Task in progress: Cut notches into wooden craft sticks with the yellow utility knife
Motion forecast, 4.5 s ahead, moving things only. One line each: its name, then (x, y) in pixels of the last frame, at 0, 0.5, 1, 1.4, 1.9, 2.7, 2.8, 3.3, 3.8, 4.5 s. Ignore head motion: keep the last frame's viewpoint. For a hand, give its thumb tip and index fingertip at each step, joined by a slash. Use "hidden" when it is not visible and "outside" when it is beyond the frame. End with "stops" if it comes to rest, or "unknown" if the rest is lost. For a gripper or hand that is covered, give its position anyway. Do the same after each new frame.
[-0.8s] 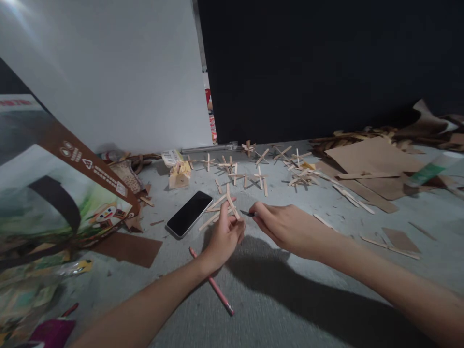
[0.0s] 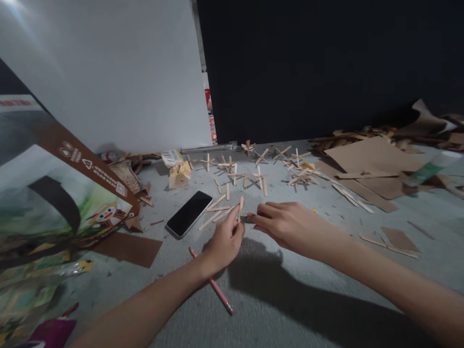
yellow and black utility knife: (278, 217) (280, 217) (281, 217) (281, 216) (282, 214) (275, 213) (273, 216) (267, 225) (270, 230) (272, 232)
left hand: (245, 223)/(246, 204) (245, 224)/(249, 206) (246, 224)/(253, 214) (245, 223)/(251, 207) (247, 225)/(253, 210) (248, 215)/(239, 220) (247, 212)/(239, 216) (244, 210)/(241, 215) (245, 216)/(239, 216) (243, 221)/(242, 218)
right hand: (261, 226)/(254, 224) (266, 225)/(258, 226) (271, 224)/(257, 227) (266, 223)/(260, 224) (268, 222)/(258, 222) (252, 212)/(261, 218) (249, 213)/(260, 220) (247, 212)/(250, 217) (253, 220)/(242, 215) (259, 225)/(243, 218)

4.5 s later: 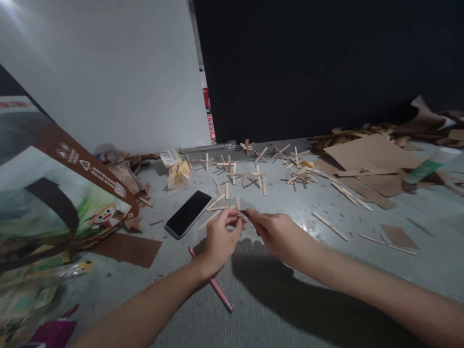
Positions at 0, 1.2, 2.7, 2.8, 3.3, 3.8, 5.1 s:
right hand: (258, 224)/(242, 218) (248, 216)/(250, 228) (250, 216)/(255, 231) (251, 215)/(257, 230) (247, 217)/(253, 230) (246, 219)/(251, 232) (251, 212)/(252, 224)

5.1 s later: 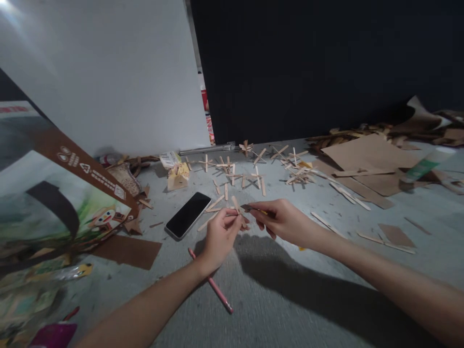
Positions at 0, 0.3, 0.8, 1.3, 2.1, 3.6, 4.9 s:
yellow and black utility knife: (273, 223) (272, 226) (270, 234) (269, 244) (271, 248) (268, 242) (270, 237)
right hand: (250, 213)/(251, 225) (250, 219)/(249, 229) (253, 224)/(246, 230) (245, 223)/(245, 236) (240, 222)/(246, 234) (243, 222)/(247, 236) (248, 218)/(248, 232)

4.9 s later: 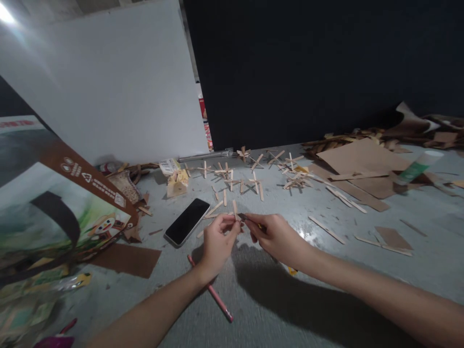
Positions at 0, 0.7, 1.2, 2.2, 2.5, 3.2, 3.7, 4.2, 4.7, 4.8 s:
yellow and black utility knife: (268, 243) (272, 225) (266, 247) (272, 251) stops
short wooden craft stick: (236, 212) (237, 219) (231, 216) (264, 245) (271, 259) (236, 220) (239, 221) (239, 222) stops
left hand: (241, 222)/(238, 222) (239, 219)/(238, 220) (241, 216)/(240, 220) (263, 253)/(267, 248) (269, 270)/(281, 275) (248, 226)/(237, 213) (248, 231)/(246, 220) (247, 232)/(249, 222) (245, 234)/(251, 230) (245, 234)/(251, 232)
right hand: (246, 223)/(247, 237) (244, 214)/(250, 212) (237, 221)/(244, 227) (318, 211)/(314, 216) (247, 216)/(245, 219) (255, 213)/(251, 215) (251, 230)/(251, 239) (253, 236)/(250, 242) (254, 241)/(247, 238) (255, 242)/(246, 237)

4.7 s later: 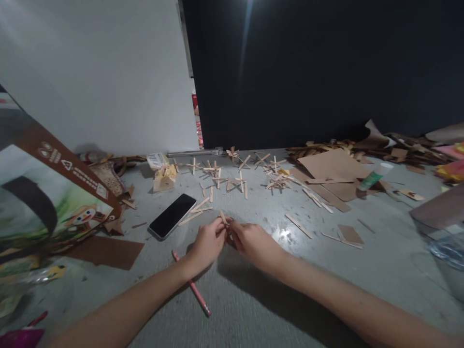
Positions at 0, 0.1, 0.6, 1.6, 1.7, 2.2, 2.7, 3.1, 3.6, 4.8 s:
yellow and black utility knife: (250, 244) (250, 244) (250, 244) (250, 244) (250, 244) (250, 244) (250, 244) (250, 244) (250, 244) (261, 236)
short wooden craft stick: (224, 220) (224, 221) (223, 220) (222, 220) (223, 222) (224, 225) (220, 220) (217, 215) (214, 207) (232, 224)
left hand: (227, 229)/(233, 226) (227, 230)/(233, 228) (227, 229)/(233, 222) (225, 229)/(233, 222) (225, 231)/(233, 223) (227, 231)/(229, 207) (227, 234)/(237, 221) (225, 215)/(217, 200) (225, 215)/(214, 201) (228, 229)/(233, 221)
right hand: (235, 236)/(229, 234) (236, 237)/(228, 232) (233, 239)/(227, 236) (233, 239)/(227, 235) (233, 240)/(226, 234) (235, 240)/(231, 239) (236, 242)/(229, 236) (239, 235)/(235, 238) (244, 218)/(246, 217) (258, 238)/(245, 227)

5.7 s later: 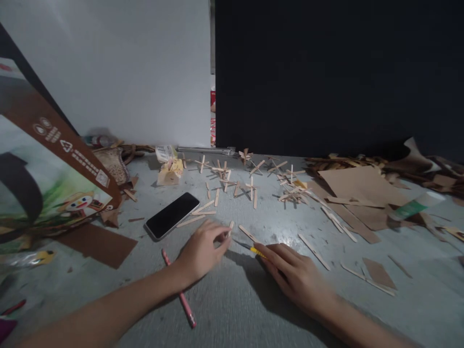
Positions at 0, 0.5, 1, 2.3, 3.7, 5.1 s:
short wooden craft stick: (230, 230) (231, 238) (231, 243) (231, 241) (233, 245) (233, 247)
pink pencil: (179, 288) (179, 288) (179, 288) (169, 281) (258, 272) (271, 287)
left hand: (228, 235)/(233, 228) (235, 256)/(236, 237) (237, 263)/(237, 240) (236, 255)/(236, 236) (237, 262)/(234, 248) (236, 260)/(233, 249)
right hand: (268, 260)/(253, 248) (269, 260)/(254, 246) (269, 265)/(252, 251) (175, 293)/(172, 288) (245, 271)/(238, 270) (250, 264)/(249, 272)

